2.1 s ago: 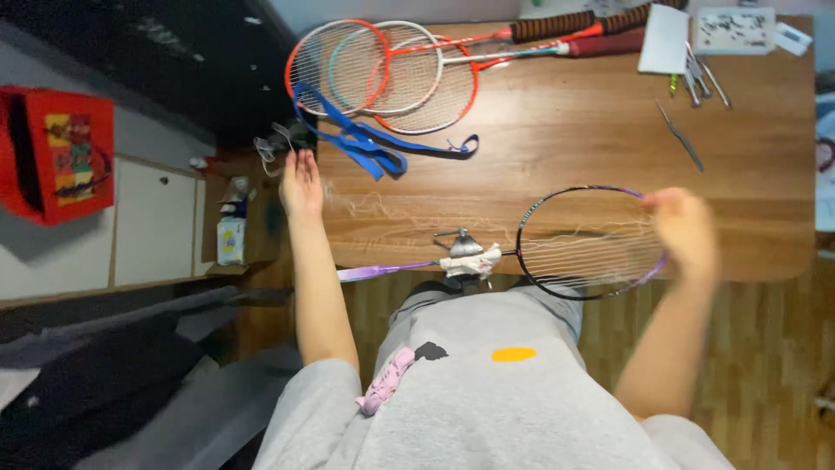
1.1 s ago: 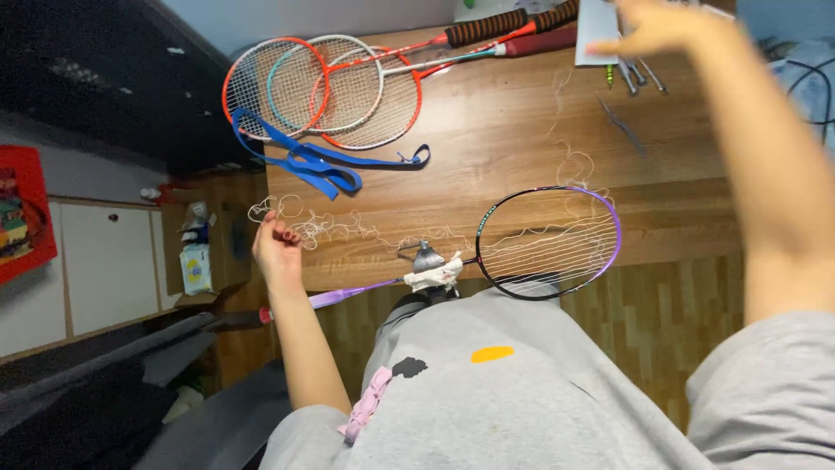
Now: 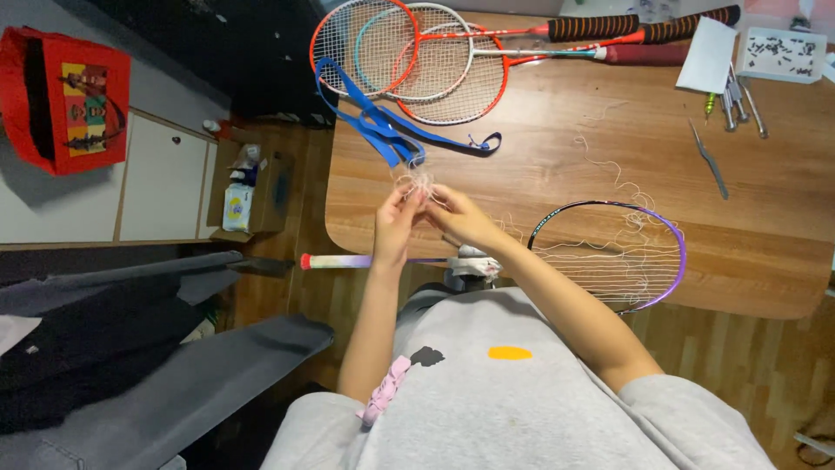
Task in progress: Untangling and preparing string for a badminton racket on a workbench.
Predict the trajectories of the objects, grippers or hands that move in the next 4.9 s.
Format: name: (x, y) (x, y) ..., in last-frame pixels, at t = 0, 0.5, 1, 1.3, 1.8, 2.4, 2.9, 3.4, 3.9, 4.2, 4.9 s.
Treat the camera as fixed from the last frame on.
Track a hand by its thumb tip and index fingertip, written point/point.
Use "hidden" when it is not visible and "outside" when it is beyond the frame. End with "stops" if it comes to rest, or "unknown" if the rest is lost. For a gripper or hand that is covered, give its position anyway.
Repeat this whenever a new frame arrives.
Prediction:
tangled white racket string: (419, 185) (437, 197) (464, 194) (462, 192) (461, 192) (450, 196) (449, 196) (452, 195) (455, 194) (442, 198) (462, 192)
left hand: (417, 196)/(425, 188) (447, 204)/(445, 195) (426, 200)/(419, 196) (356, 184)/(355, 178) (438, 202)/(446, 186) (464, 210)/(456, 200) (452, 204)/(453, 204) (460, 206)/(459, 203) (458, 202)/(461, 202) (446, 203)/(446, 201) (425, 199)/(433, 202)
right hand: (428, 204)/(420, 201) (452, 200)/(451, 195) (494, 183)/(486, 183) (521, 173)/(511, 180) (499, 175)/(489, 181) (462, 202)/(460, 188) (468, 196)/(467, 201) (469, 197)/(467, 197) (473, 197)/(467, 193) (529, 154)/(527, 162) (681, 103)/(660, 83)

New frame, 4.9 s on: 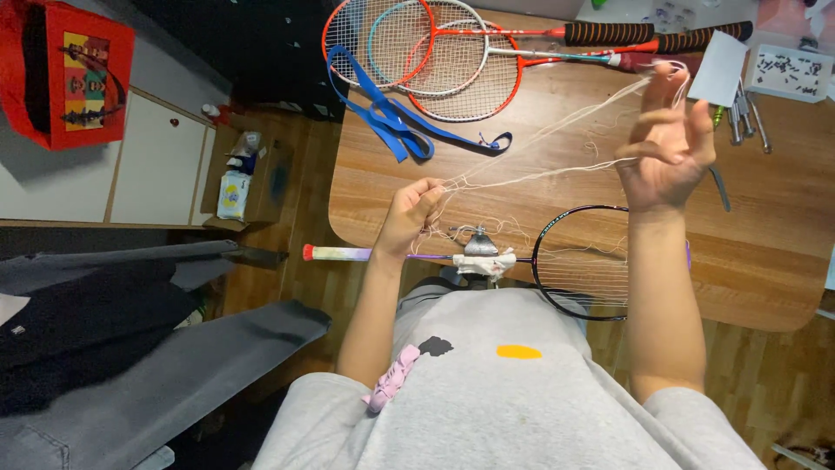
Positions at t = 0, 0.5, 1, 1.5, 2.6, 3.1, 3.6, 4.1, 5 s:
tangled white racket string: (476, 183) (452, 193) (379, 190) (416, 186) (440, 190) (424, 184) (404, 182) (411, 185) (432, 195)
left hand: (437, 188)/(444, 192) (409, 196)/(415, 194) (377, 186)/(381, 189) (422, 188)/(427, 188) (409, 192)/(415, 196) (372, 188)/(376, 191) (351, 185)/(358, 186) (435, 178)/(439, 180) (444, 190)/(450, 188)
right hand: (708, 102)/(689, 80) (672, 113)/(657, 90) (658, 117)/(657, 113) (480, 176)/(476, 189) (758, 112)/(731, 132) (759, 119)/(741, 151) unknown

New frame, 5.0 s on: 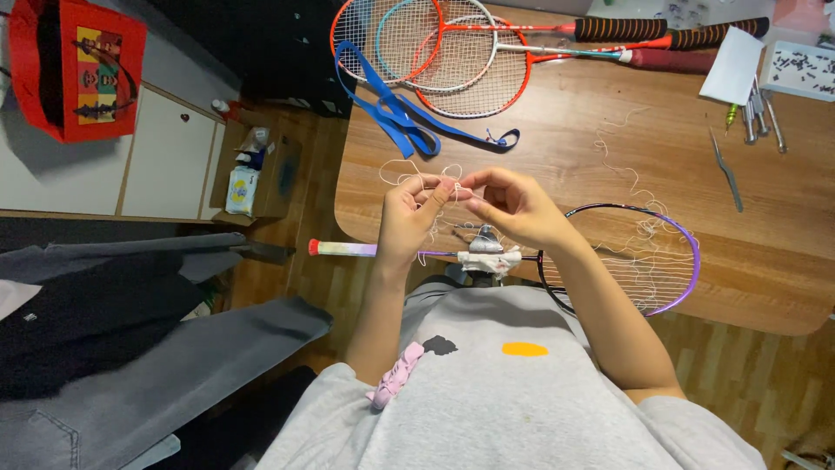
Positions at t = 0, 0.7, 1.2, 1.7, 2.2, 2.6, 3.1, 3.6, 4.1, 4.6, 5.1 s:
tangled white racket string: (437, 189) (437, 195) (437, 193) (441, 194) (445, 193) (441, 191) (448, 197) (450, 204) (455, 207) (451, 203) (440, 201)
left hand: (449, 185)/(455, 182) (450, 192)/(455, 183) (460, 201)/(455, 192) (463, 201)/(459, 193) (466, 202)/(459, 196) (466, 202)/(462, 193) (474, 211)/(476, 200) (472, 218)/(474, 215) (471, 214)/(472, 214) (471, 209)/(475, 206) (459, 205)/(459, 205)
right hand: (468, 204)/(460, 184) (484, 193)/(482, 195) (490, 200)/(488, 198) (480, 203)/(476, 196) (484, 195)/(490, 192) (480, 196)/(484, 191) (484, 202)/(489, 197) (487, 201)/(487, 210) (501, 181)/(501, 185) (562, 161)/(554, 174) (534, 166)/(541, 168)

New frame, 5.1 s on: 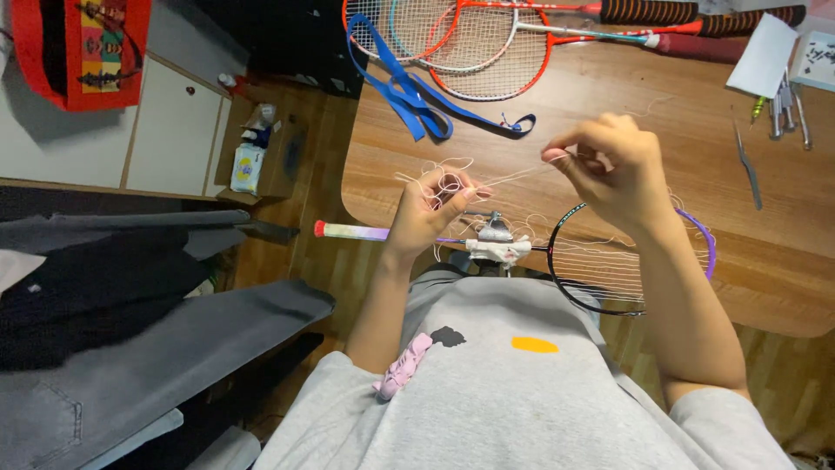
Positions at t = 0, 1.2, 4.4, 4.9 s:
tangled white racket string: (453, 187) (453, 191) (337, 163) (335, 157)
left hand: (471, 193)/(472, 192) (460, 196)/(462, 196) (305, 155)/(315, 159) (302, 144)/(315, 152)
right hand: (553, 154)/(560, 157) outside unknown

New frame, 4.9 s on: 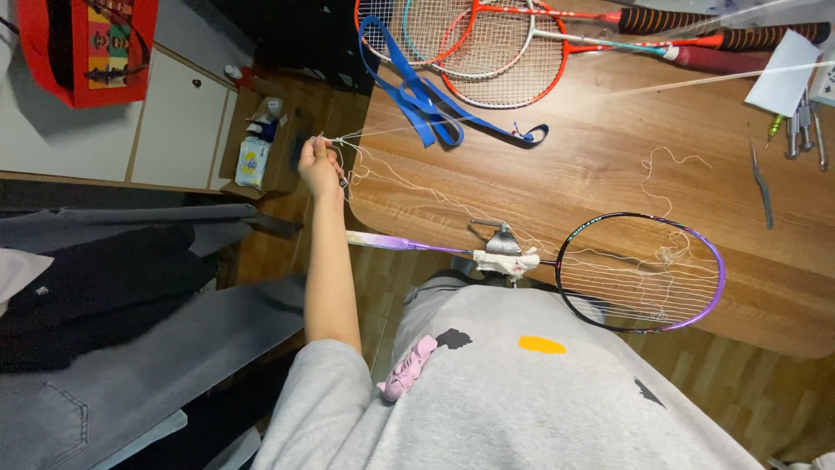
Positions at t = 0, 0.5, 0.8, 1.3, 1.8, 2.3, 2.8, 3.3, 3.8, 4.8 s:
tangled white racket string: (350, 150) (367, 145) (355, 117) (357, 106) (431, 122) (459, 156) (492, 183) (447, 163) (352, 128) (349, 146)
left hand: (318, 136)/(330, 145) (336, 117)/(349, 126) (315, 90)/(330, 90) (332, 93)/(335, 92) (419, 184)/(427, 173) (448, 167)/(463, 147) (486, 188)/(504, 189) (440, 154)/(422, 129) (359, 125)/(342, 102) (165, 145)/(129, 124)

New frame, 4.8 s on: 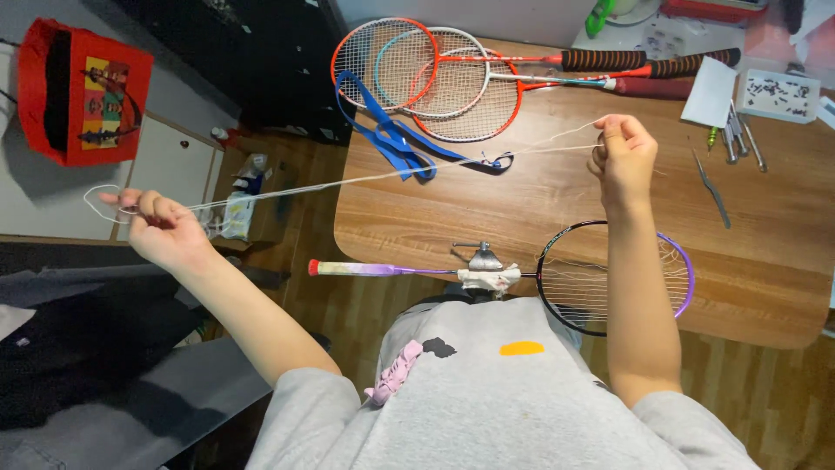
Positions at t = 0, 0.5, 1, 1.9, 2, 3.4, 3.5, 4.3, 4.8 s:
tangled white racket string: (313, 187) (252, 201) (368, 170) (396, 191) (404, 191) (430, 202) (432, 203) (436, 172) (432, 174)
left hand: (141, 203)/(105, 187) (180, 184)/(152, 174) (348, 154)/(337, 146) (361, 166)/(359, 142) (369, 170)/(375, 146) (457, 206)/(397, 140) (463, 207)/(400, 140) (462, 183)/(415, 103) (449, 176)/(410, 99)
right hand: (606, 119)/(597, 130) (567, 190)/(559, 191) (387, 236)/(385, 208) (423, 229)/(411, 195) (434, 202)/(420, 173) (505, 196)/(500, 191) (508, 202)/(499, 190) (529, 169)/(506, 157) (504, 172)/(485, 184)

